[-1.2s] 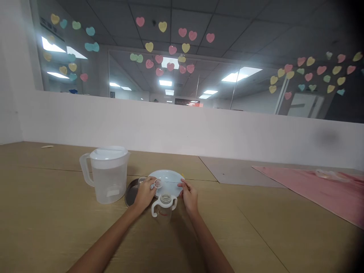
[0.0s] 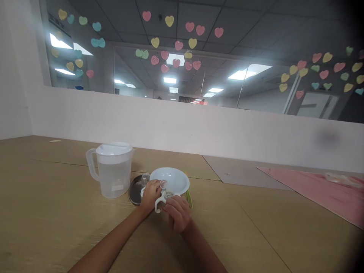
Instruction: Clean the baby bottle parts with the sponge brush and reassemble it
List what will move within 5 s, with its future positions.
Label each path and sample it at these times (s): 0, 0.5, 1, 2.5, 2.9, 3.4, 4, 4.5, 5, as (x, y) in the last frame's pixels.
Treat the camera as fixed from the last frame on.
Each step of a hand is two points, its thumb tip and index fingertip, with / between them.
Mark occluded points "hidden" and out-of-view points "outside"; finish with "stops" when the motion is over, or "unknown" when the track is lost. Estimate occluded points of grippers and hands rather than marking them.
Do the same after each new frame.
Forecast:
clear bottle straw with round disc: (163, 184) (164, 185) (164, 186) (170, 179) (168, 182) (167, 183) (166, 182) (162, 179) (168, 183)
thin wire cleaning brush: (168, 193) (167, 193) (166, 191) hidden hidden hidden (169, 187) (179, 188) (182, 182)
left hand: (162, 184)/(164, 186) (163, 184)/(165, 186) (164, 184)/(168, 186) (167, 183)/(174, 182) (168, 183)/(173, 181) (166, 183)/(172, 181) (166, 180)/(170, 180) (162, 179)/(165, 183) (168, 178)/(167, 181)
right hand: (169, 208)/(162, 210) (172, 208)/(165, 205) (171, 203)/(165, 197) (167, 191)/(163, 183) (170, 187)/(168, 181) (171, 187)/(169, 184) (173, 193)/(169, 192) (183, 203)/(181, 203) (191, 184)/(191, 182)

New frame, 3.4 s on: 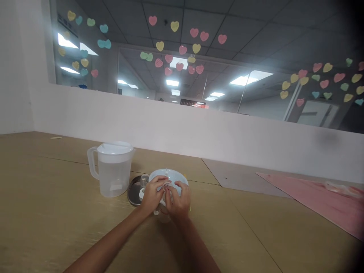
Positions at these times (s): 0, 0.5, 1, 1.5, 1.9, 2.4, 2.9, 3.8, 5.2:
bottle nipple with white collar: (142, 193) (142, 193) (142, 193) (142, 193) (142, 193) (142, 193) (142, 193) hidden (163, 194)
clear bottle straw with round disc: (166, 185) (165, 183) (161, 181) (168, 185) (169, 170) (167, 177) (168, 183) hidden hidden
thin wire cleaning brush: hidden (168, 189) (179, 190) (182, 184) (177, 184) (178, 185) (179, 186) (173, 185) hidden
left hand: (166, 184)/(172, 183) (165, 182)/(169, 182) (161, 181)/(165, 184) (168, 179)/(166, 183) (168, 171)/(170, 172) (169, 177)/(172, 178) (170, 185)/(174, 186) (148, 183)/(152, 181) (161, 182)/(162, 185)
right hand: (170, 188)/(168, 186) (172, 195)/(168, 194) (182, 205)/(180, 205) (190, 186)/(190, 184) (186, 186)/(185, 187) (186, 187)/(185, 189) (185, 187)/(184, 189) (186, 188)/(186, 186) (162, 199)/(165, 186)

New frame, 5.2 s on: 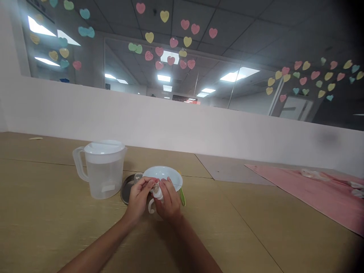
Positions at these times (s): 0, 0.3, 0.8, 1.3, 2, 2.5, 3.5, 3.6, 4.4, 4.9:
clear baby bottle with white handles: (154, 207) (154, 207) (154, 207) (154, 207) (159, 201) (161, 204) stops
bottle nipple with white collar: (158, 191) (156, 194) (164, 190) (164, 192) (165, 186) (163, 192) stops
left hand: (155, 179)/(156, 182) (154, 178)/(156, 182) (158, 183)/(160, 184) (156, 191)/(159, 190) (166, 205)/(160, 178) (165, 205)/(161, 185) (163, 206)/(160, 185) (164, 206)/(161, 187) stops
right hand: (157, 196)/(159, 183) (157, 199)/(154, 189) (160, 191)/(165, 182) (162, 194)/(164, 187) (163, 183)/(164, 179) (169, 190)/(165, 187) (167, 183)/(160, 186) (168, 183)/(160, 186) (170, 185)/(162, 185) (169, 184)/(164, 186)

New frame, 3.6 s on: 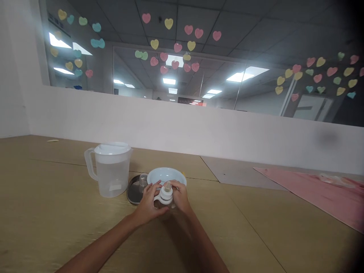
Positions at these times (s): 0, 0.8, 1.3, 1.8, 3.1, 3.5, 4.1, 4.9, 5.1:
left hand: (167, 207)/(165, 187) (169, 207)/(165, 191) (168, 208)/(164, 190) (170, 207)/(165, 189) (169, 205)/(168, 189) (168, 204)/(167, 188) (165, 202)/(166, 189) (143, 183)/(146, 175) (143, 185)/(145, 176)
right hand: (172, 184)/(164, 187) (174, 186)/(166, 185) (172, 185)/(168, 187) (170, 180)/(167, 177) (173, 187)/(172, 178) (164, 193)/(166, 177) (163, 191)/(165, 180) (161, 190)/(163, 185) (161, 190)/(163, 185)

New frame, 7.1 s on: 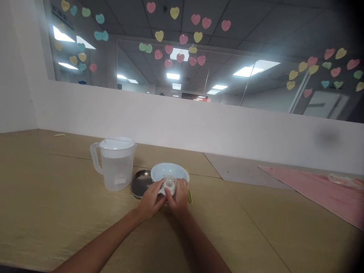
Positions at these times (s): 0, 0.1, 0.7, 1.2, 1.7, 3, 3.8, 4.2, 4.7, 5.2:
clear dome bottle cap: (170, 181) (170, 182) (169, 182) (167, 182) (167, 181) (183, 170) hidden hidden hidden hidden
left hand: (166, 196)/(166, 178) (165, 196)/(166, 179) (166, 195)/(166, 178) (167, 195)/(167, 177) (167, 195)/(166, 177) (172, 200)/(170, 181) stops
right hand: (168, 188)/(170, 185) (168, 188)/(170, 187) (168, 189)/(172, 178) (168, 188)/(171, 178) (167, 186)/(169, 180) (182, 175)/(188, 166) (179, 179)/(176, 173) (179, 177)/(174, 176) (165, 185)/(169, 180) (182, 182)/(182, 172)

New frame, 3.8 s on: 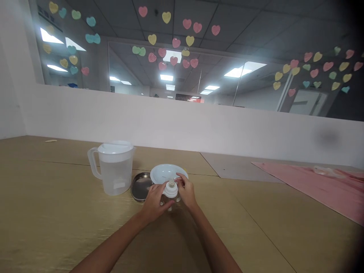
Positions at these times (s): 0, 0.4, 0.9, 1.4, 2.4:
bottle nipple with white collar: (171, 189) (171, 188) (172, 186) (170, 187) (195, 170)
right hand: (179, 180)/(175, 173) (178, 178)/(173, 177) (165, 186)/(169, 181) (181, 182)/(181, 172) (191, 172)/(196, 167)

